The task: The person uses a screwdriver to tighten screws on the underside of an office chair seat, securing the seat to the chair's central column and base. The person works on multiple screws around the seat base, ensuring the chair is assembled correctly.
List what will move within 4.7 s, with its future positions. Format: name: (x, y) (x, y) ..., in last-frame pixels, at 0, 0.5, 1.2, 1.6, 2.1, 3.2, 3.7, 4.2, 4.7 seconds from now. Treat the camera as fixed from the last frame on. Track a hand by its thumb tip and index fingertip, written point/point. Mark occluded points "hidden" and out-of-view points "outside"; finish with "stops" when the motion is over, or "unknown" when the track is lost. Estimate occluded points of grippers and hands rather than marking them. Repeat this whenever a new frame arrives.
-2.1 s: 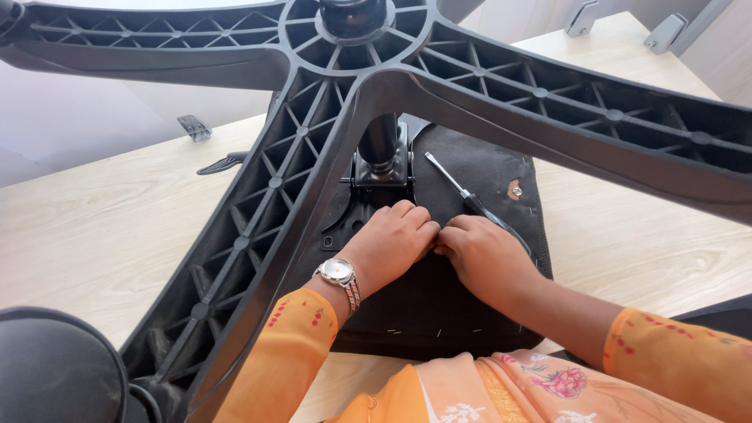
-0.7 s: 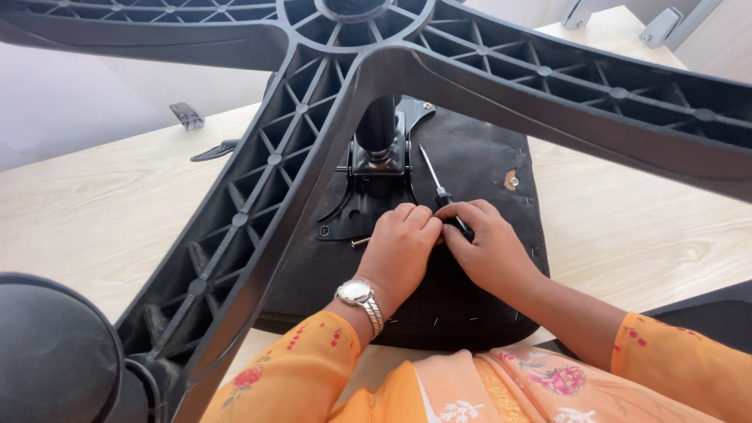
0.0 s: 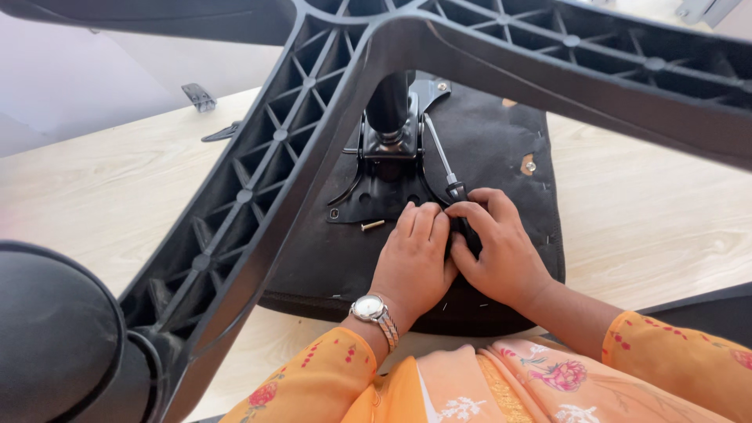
black-handled screwdriver: (457, 193) (464, 196) (522, 203) (546, 203) (513, 180) (490, 162) (495, 173) (486, 163) (491, 183)
left hand: (453, 249)/(446, 213) (455, 247)/(444, 215) (454, 250)/(436, 221) (455, 250)/(433, 216) (452, 245)/(433, 214) (446, 230)/(435, 211) (442, 226)/(437, 210) stops
right hand: (458, 239)/(454, 210) (464, 241)/(460, 213) (533, 229)/(547, 202) (572, 190)/(609, 159) (521, 160)/(545, 127) (491, 143)/(510, 139) (541, 171)/(509, 147) (499, 150)/(498, 97) (509, 190)/(505, 165)

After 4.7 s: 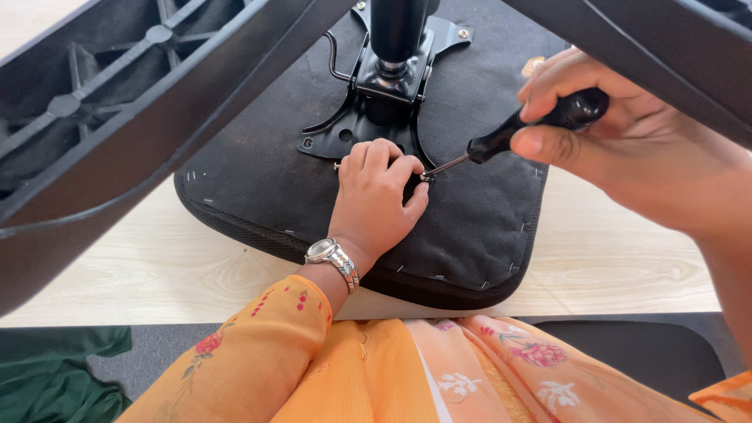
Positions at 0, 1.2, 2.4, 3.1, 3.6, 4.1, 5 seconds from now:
black-handled screwdriver: (498, 140) (510, 142) (522, 156) (517, 161) (520, 165) (523, 170) (495, 128)
right hand: (518, 150)/(523, 118) (526, 153)/(558, 101) (543, 166)/(556, 106) (538, 177)/(551, 125) (541, 192)/(571, 154) (555, 196)/(552, 157) (508, 145)/(513, 94)

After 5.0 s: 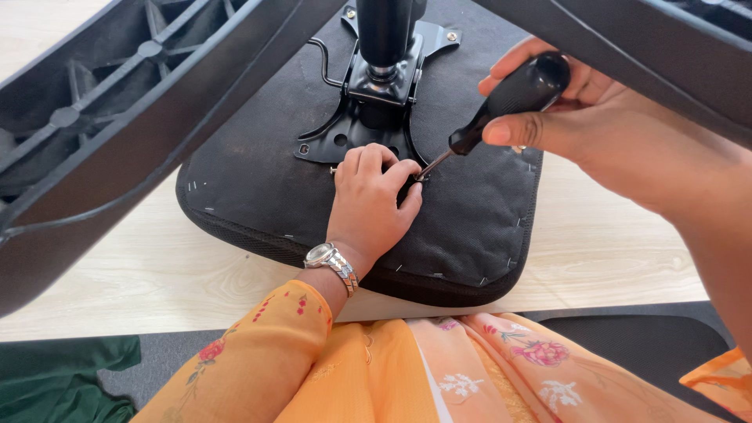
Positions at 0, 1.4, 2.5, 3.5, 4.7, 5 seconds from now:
black-handled screwdriver: (479, 128) (491, 153) (484, 142) (490, 143) (502, 147) (502, 148)
right hand: (493, 143)/(495, 94) (510, 171)/(517, 151) (497, 134)/(518, 96) (504, 119)/(539, 81) (526, 163)/(525, 122) (531, 166)/(531, 124)

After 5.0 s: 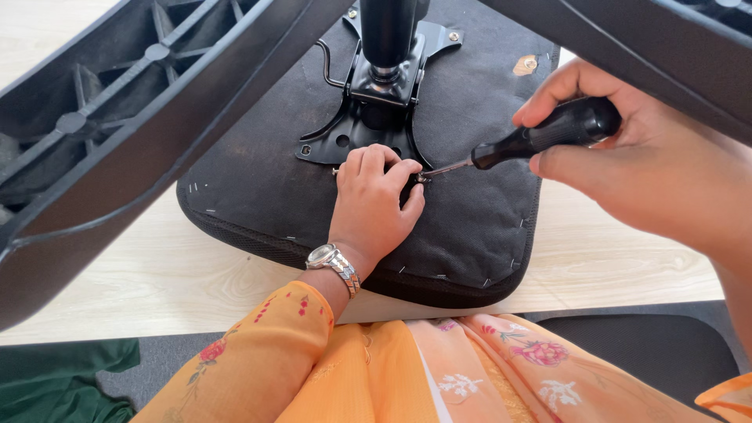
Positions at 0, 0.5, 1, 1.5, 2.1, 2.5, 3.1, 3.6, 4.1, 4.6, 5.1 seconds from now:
black-handled screwdriver: (505, 148) (505, 147) (502, 140) (504, 155) (505, 159) (505, 151) (501, 154) (493, 153) (497, 151) (482, 172) (505, 163)
right hand: (535, 166)/(534, 124) (530, 158)/(536, 121) (521, 99)/(561, 95) (526, 178)/(530, 146) (530, 158)/(562, 145) (537, 170)/(531, 157) (514, 182)/(506, 140) (514, 179)/(508, 130) (518, 146)/(538, 98) (528, 203)/(496, 186) (531, 186)/(529, 152)

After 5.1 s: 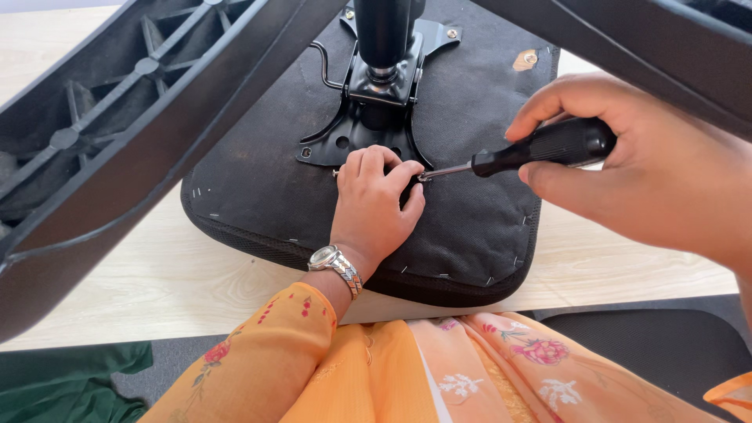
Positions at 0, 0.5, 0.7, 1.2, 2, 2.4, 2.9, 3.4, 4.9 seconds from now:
black-handled screwdriver: (504, 159) (498, 160) (493, 150) (503, 145) (491, 154) (480, 162) (497, 152) (498, 158) (508, 158)
right hand: (531, 181)/(527, 147) (525, 177)/(528, 150) (510, 159)/(544, 88) (524, 165)/(525, 127) (521, 172)/(515, 152) (517, 189)/(498, 178) (525, 157)/(546, 130) (516, 181)/(526, 161) (543, 178)/(530, 137)

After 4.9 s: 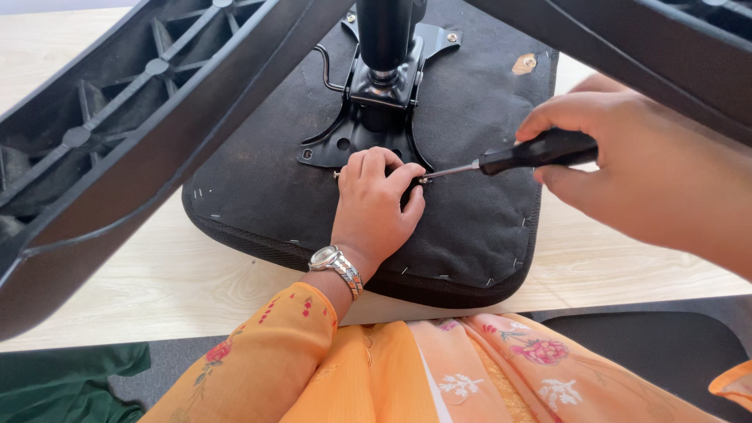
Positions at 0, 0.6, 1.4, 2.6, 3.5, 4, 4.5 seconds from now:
black-handled screwdriver: (506, 160) (500, 161) (502, 157) (503, 151) (480, 168) (488, 148) (478, 159)
right hand: (541, 180)/(528, 140) (533, 183)/(519, 144) (541, 181)/(512, 134) (535, 168)/(569, 119) (517, 194)/(513, 187) (493, 157)/(519, 92) (499, 186)/(478, 124)

